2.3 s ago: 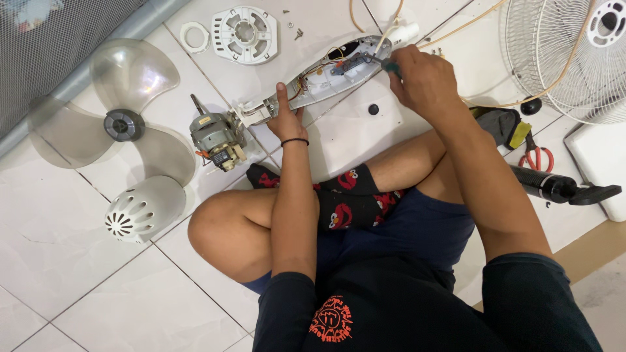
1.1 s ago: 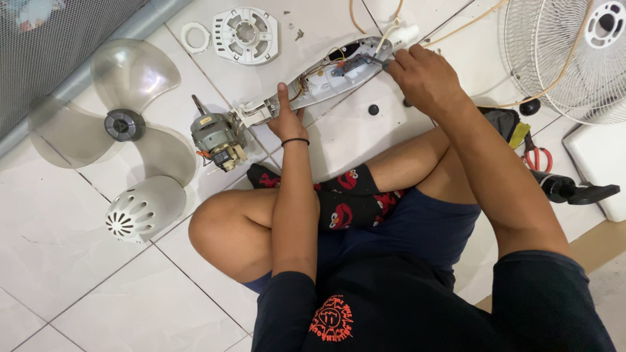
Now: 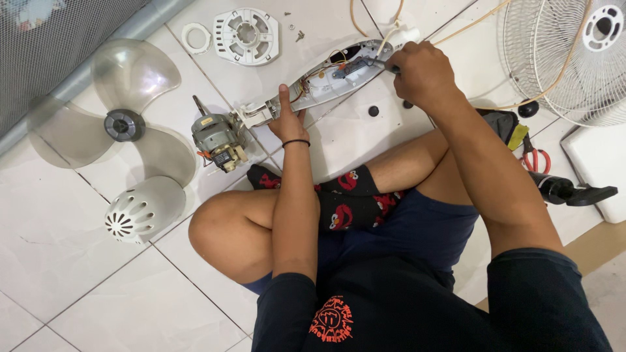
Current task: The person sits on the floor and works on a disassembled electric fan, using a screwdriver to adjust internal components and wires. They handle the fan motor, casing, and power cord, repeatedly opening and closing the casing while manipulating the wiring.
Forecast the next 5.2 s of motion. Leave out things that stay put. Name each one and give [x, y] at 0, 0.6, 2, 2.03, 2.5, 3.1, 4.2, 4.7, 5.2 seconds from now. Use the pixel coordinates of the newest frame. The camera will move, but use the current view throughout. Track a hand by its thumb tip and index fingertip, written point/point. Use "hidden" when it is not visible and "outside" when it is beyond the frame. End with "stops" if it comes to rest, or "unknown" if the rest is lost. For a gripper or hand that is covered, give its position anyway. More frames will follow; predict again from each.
white fan housing with motor: [311, 87] [311, 87] [312, 83] [310, 82] [298, 83] [290, 69] [273, 153] [263, 154] [269, 163]
green-handled screwdriver: [386, 66] [390, 66] [427, 47] [426, 44] [414, 48] [416, 18] [486, 90] stops
left hand: [285, 88]/[276, 92] [285, 87]/[278, 92] [281, 82]/[277, 83] [281, 81]/[276, 83] [273, 73]/[264, 83] [268, 62]/[252, 54] [274, 187]/[240, 146] [244, 180]/[221, 135] [249, 186]/[225, 144]
right hand: [404, 74]/[392, 66] [400, 75]/[395, 64] [418, 76]/[417, 63] [417, 75]/[415, 62] [399, 59]/[416, 33] [390, 49]/[386, 25] [382, 122]/[371, 89] [355, 142]/[331, 103] [367, 156]/[337, 113]

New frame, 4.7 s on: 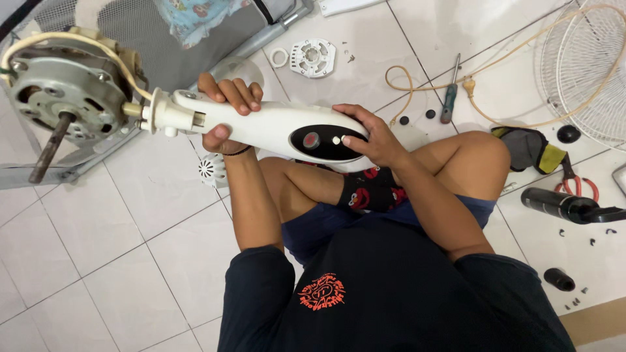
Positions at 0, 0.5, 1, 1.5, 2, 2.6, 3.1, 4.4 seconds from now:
white fan housing with motor: [256, 127] [256, 132] [260, 134] [259, 135] [258, 137] [272, 138] [254, 135] [266, 110]
yellowish power cord: [412, 90] [412, 90] [412, 90] [412, 90] [412, 90] [412, 90] [387, 110] [395, 107]
left hand: [224, 129]/[217, 99] [225, 132]/[217, 103] [231, 136]/[221, 106] [226, 135]/[221, 109] [224, 136]/[221, 110] [266, 125]/[256, 117] [295, 127]/[277, 118] [301, 102]/[296, 94]
right hand: [347, 142]/[334, 109] [351, 153]/[334, 115] [346, 158]/[335, 115] [341, 152]/[337, 118] [352, 165]/[339, 122] [332, 165]/[342, 123] [372, 154]/[371, 145] [371, 146]/[362, 125]

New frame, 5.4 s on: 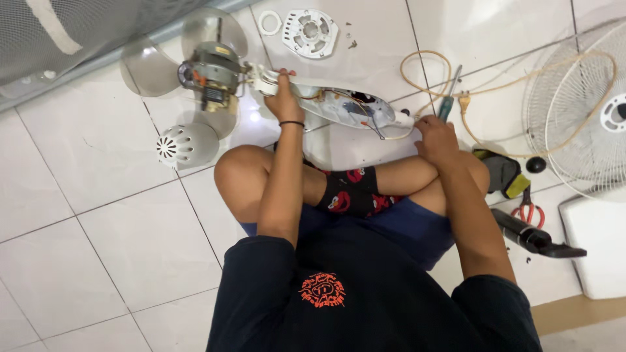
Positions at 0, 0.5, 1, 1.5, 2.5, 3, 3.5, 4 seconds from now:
white fan housing with motor: [308, 98] [312, 102] [323, 106] [324, 111] [326, 103] [336, 97] stops
yellowish power cord: [431, 96] [443, 106] [441, 99] [432, 97] [436, 95] stops
left hand: [284, 72]/[280, 71] [291, 85]/[288, 82] [296, 91]/[295, 88] [296, 94]/[298, 93] [298, 97]/[303, 105] [394, 118]/[399, 104] [396, 95]/[401, 92] [398, 97]/[399, 96]
right hand: [418, 144]/[416, 126] [431, 129]/[428, 122] [432, 109]/[436, 107] [426, 111]/[432, 100] [422, 111]/[425, 102] [422, 111]/[427, 103] [422, 106]/[427, 100] [421, 106]/[421, 102]

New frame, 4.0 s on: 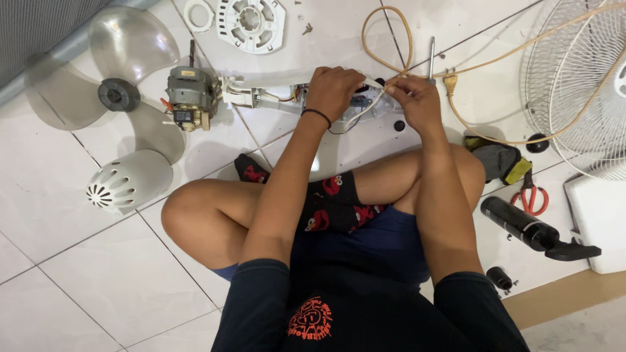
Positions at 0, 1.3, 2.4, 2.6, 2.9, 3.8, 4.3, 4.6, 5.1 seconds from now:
yellowish power cord: [404, 72] [390, 70] [397, 69] [398, 68] [397, 67] [392, 70] [395, 68] stops
left hand: [360, 83]/[361, 82] [360, 83]/[363, 80] [363, 85]/[365, 80] [364, 84]/[367, 77] [357, 115]/[346, 100] [348, 119]/[343, 107] [328, 107]/[330, 101] [325, 106]/[328, 94] [330, 100]/[325, 91]
right hand: [388, 91]/[389, 84] [385, 84]/[388, 82] [387, 87]/[383, 80] [384, 95]/[383, 80] [384, 95]/[382, 79] [383, 90]/[381, 69] [385, 92]/[385, 69] [383, 101]/[407, 83] [351, 106]/[352, 98]

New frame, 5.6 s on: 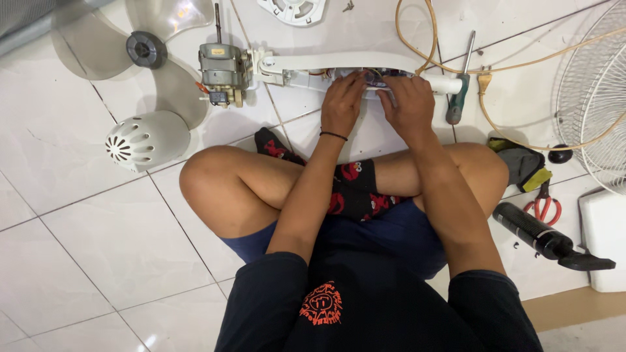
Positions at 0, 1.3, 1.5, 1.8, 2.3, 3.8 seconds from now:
white fan housing with motor: [318, 71] [319, 72] [322, 77] [319, 77] [285, 89] [267, 84]
yellowish power cord: [429, 62] [431, 61] [434, 62] [441, 58] [403, 37] [395, 27]
left hand: [363, 87]/[363, 76] [259, 61]/[269, 51] [258, 67]/[268, 57] [264, 78]/[265, 61] [222, 88]/[210, 68] [181, 71]/[186, 64]
right hand: [380, 92]/[383, 79] [381, 84]/[378, 76] [385, 81]/[382, 74] [393, 75]/[391, 67] [356, 84]/[356, 74] [402, 89]/[406, 80]

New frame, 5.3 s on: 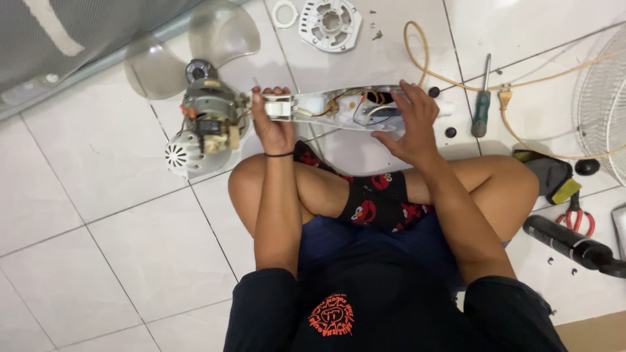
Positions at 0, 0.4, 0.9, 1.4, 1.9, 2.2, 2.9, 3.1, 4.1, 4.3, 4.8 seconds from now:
white fan housing with motor: [315, 107] [329, 97] [332, 95] [331, 91] [330, 88] [333, 92] [323, 92] [319, 89] [325, 94] stops
white housing cover plate: hidden hidden hidden outside outside outside [380, 123] [376, 115] [392, 110] [380, 105] [375, 104]
left hand: [255, 97]/[259, 89] [306, 105]/[282, 74] [308, 103]/[280, 75] [307, 101]/[280, 75] [310, 96]/[284, 70] [312, 98]/[287, 71] [317, 99]/[295, 71] stops
right hand: [377, 132]/[397, 91] [380, 123]/[406, 72] [394, 112]/[421, 70] outside outside outside [387, 143]/[393, 107] [378, 139]/[401, 90] [404, 100]/[404, 87] [390, 94]/[386, 78] [383, 130]/[388, 76]

